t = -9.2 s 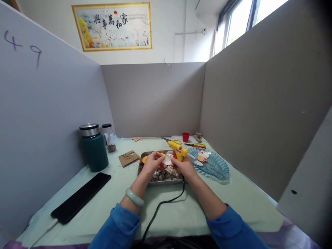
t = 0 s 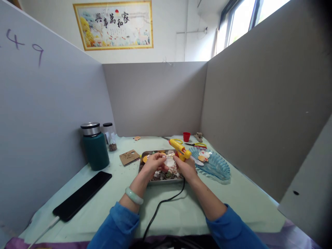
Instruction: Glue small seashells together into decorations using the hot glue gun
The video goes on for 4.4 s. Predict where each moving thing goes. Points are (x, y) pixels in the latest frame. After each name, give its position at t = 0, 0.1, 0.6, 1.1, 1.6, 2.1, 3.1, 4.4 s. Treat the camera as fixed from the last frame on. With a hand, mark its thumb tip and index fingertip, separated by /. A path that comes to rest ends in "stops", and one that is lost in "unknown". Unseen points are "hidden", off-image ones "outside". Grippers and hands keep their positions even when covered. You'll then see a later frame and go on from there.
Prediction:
yellow hot glue gun: hidden (180, 149) (180, 149) (180, 149) (180, 150) (174, 152) (171, 154) (171, 154)
small white seashell: (169, 163) (169, 163) (169, 162) (169, 163) (168, 161) (162, 156) (158, 153) (156, 152)
left hand: (169, 157)/(167, 157) (169, 158)/(168, 156) (169, 160)/(167, 157) (169, 158)/(166, 157) (168, 156)/(166, 157) (160, 151)/(160, 152) (156, 149)/(155, 149) (154, 149)/(154, 149)

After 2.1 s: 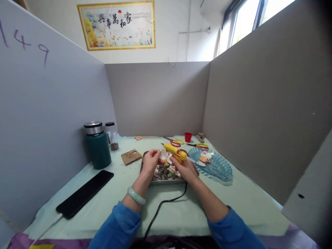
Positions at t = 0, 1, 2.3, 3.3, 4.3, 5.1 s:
small white seashell: (163, 156) (159, 153) stops

